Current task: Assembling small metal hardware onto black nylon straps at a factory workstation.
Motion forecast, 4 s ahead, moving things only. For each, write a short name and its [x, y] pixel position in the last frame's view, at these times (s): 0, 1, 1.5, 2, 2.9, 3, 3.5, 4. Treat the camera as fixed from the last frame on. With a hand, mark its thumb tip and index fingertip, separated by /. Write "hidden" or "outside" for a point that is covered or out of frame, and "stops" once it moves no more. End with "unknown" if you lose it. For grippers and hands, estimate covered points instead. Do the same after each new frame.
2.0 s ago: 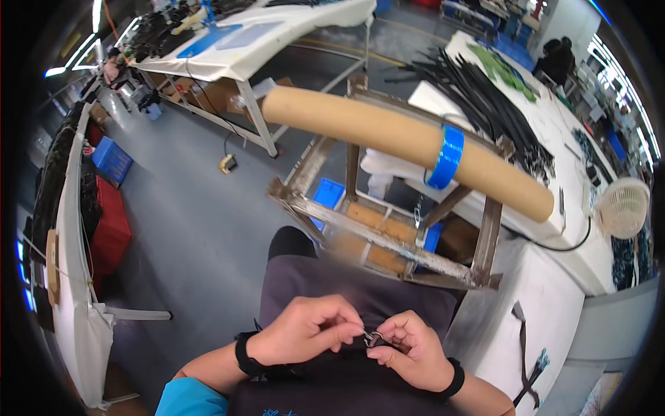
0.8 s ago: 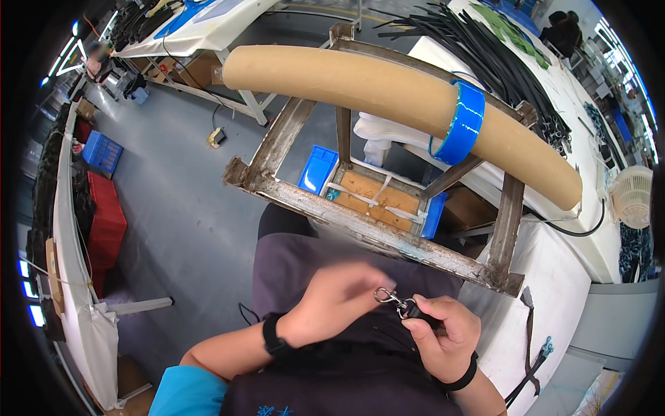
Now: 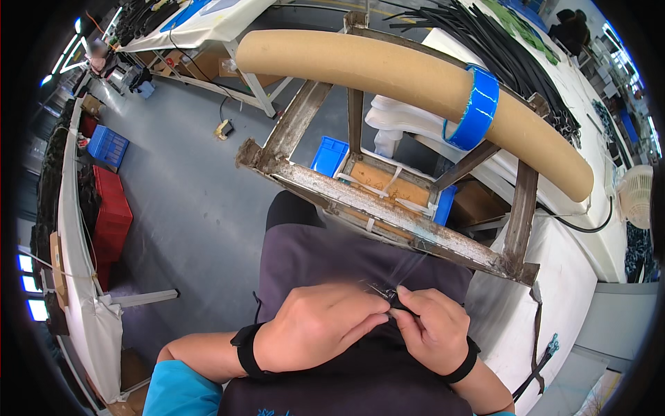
black nylon strap with metal snap hook: [395, 298] [405, 316] [400, 322] [407, 319] [402, 323] [398, 320] [402, 319] [403, 309]
left hand: [378, 320]/[382, 307] [400, 302]/[405, 294] [387, 317]/[394, 308] [392, 318]/[397, 306] [385, 324]/[388, 311] [386, 316]/[386, 309] [399, 294]/[402, 292] [387, 319]/[396, 294]
right hand: [396, 311]/[402, 290] [401, 328]/[416, 314] [395, 336]/[405, 319] [410, 328]/[418, 318] [407, 324]/[405, 326] [398, 326]/[396, 323] [400, 329]/[411, 311] [414, 298]/[405, 319]

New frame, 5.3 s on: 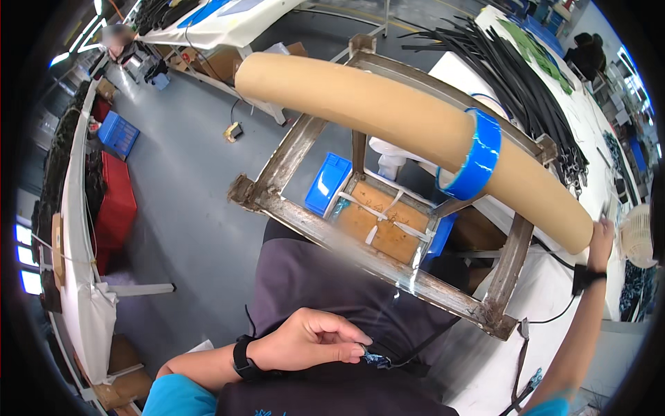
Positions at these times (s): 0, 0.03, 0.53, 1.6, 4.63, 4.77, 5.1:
metal thread snips on a cord: [606, 211] [612, 221] hidden [599, 221] [605, 233] stops
left hand: [357, 355]/[371, 342] [356, 355]/[370, 342] [356, 361]/[371, 348] [348, 334]/[346, 341] [380, 298]/[389, 287] [384, 298]/[392, 286] [378, 302]/[384, 292]
right hand: [604, 235]/[606, 232] [600, 239]/[601, 233] [402, 355]/[403, 348] [597, 227]/[599, 226] [584, 216]/[585, 209] [578, 215]/[582, 206] [584, 200]/[584, 193]

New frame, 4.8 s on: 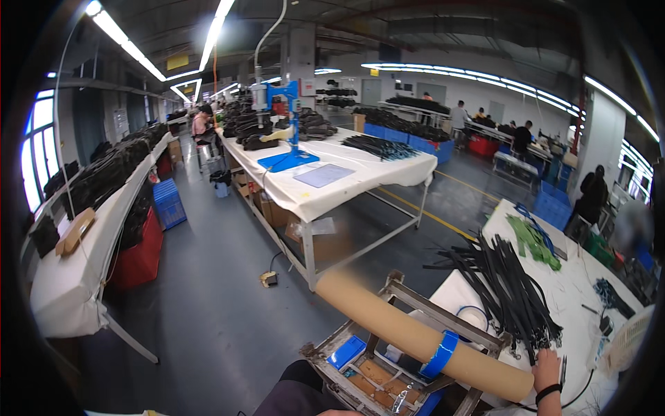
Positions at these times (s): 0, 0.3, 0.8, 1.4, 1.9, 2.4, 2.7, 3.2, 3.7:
left hand: outside outside outside outside outside outside outside [268, 411]/[269, 400] outside
right hand: [537, 367]/[540, 360] [543, 354]/[544, 349] unknown

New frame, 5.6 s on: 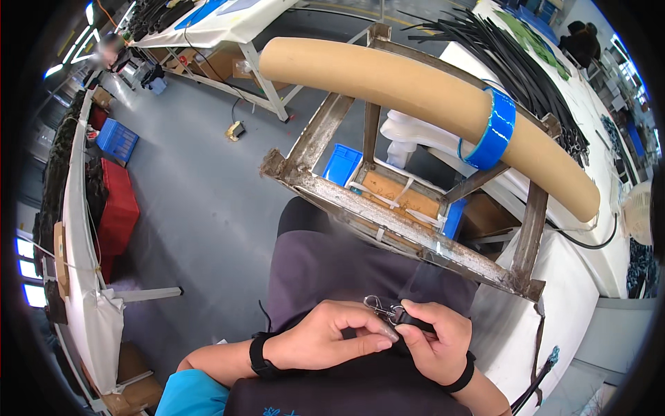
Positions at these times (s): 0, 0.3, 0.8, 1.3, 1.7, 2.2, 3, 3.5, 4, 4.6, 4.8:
black nylon strap with metal snap hook: [400, 315] [407, 316] [412, 331] [406, 332] [413, 328] [408, 329] [404, 332] [398, 329] [397, 329] [412, 339] [408, 337]
left hand: [384, 351]/[390, 342] [384, 332]/[393, 323] [394, 332]/[399, 320] [402, 315]/[412, 281] [397, 332]/[406, 314] [400, 326]/[401, 316] [387, 323]/[394, 313] [388, 339]/[399, 321] [372, 319]/[376, 309] [390, 335]/[399, 320] [387, 338]/[396, 319]
right hand: [397, 327]/[406, 305] [404, 328]/[408, 305] [399, 333]/[410, 318] [394, 338]/[415, 325] [403, 335]/[418, 324] [401, 342]/[417, 326] [397, 346]/[409, 322] [410, 335]/[415, 333] [468, 336]/[470, 324] [597, 193]/[607, 195] [596, 195]/[600, 199]

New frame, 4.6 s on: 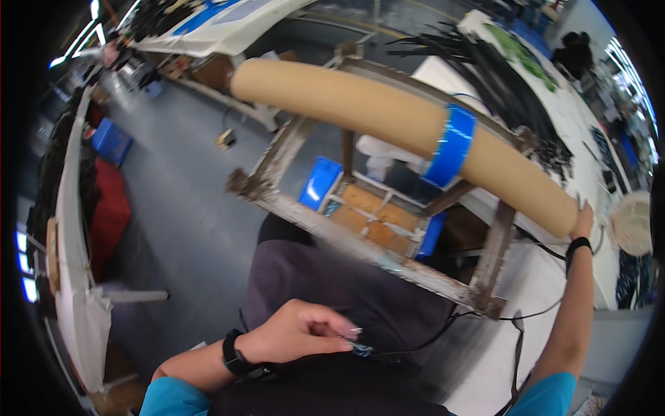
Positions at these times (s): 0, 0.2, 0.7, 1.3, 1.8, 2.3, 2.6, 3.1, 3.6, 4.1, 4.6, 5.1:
black nylon strap with metal snap hook: [366, 350] [359, 347] [357, 346] [351, 349] [352, 342] [349, 338] [348, 343] [366, 358] [411, 379] hidden [532, 374] [528, 363]
metal thread snips on a cord: [580, 202] [580, 196] [432, 335] [353, 325] [352, 343] [356, 336] [366, 332] [392, 341] [454, 394] [492, 406] [509, 409] [518, 411]
left hand: [344, 346]/[354, 332] [340, 348]/[349, 331] [339, 347]/[344, 336] [338, 345]/[344, 334] [336, 334]/[344, 328] [334, 336]/[336, 328] [331, 347]/[338, 333] [337, 348]/[345, 343] [393, 369]/[403, 359] [400, 346]/[412, 327] [377, 330]/[383, 317] [387, 312]/[388, 301]
right hand: [575, 200]/[586, 200] [574, 201]/[579, 205] [474, 348]/[455, 344] [374, 341]/[372, 336] [350, 351]/[361, 337] [343, 358]/[354, 329] [359, 346]/[355, 340] [380, 350]/[358, 350] [409, 386]/[407, 361] unknown

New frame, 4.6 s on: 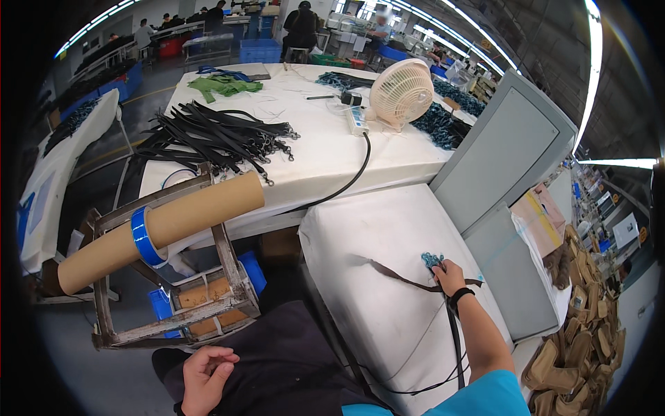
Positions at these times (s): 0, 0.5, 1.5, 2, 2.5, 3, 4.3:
black nylon strap with metal snap hook: [439, 266] [425, 266] stops
metal thread snips on a cord: [426, 315] [458, 298] [508, 297] [544, 295] [584, 45] hidden [306, 136]
left hand: [231, 363]/[228, 353] [230, 348]/[229, 342] [212, 351]/[213, 344] [229, 361]/[228, 350] [274, 390]/[274, 360] [293, 358]/[294, 327] [230, 358]/[230, 345]
right hand: [435, 270]/[438, 270] [455, 300]/[457, 307] [525, 321]/[525, 327] [553, 280]/[546, 285] unknown

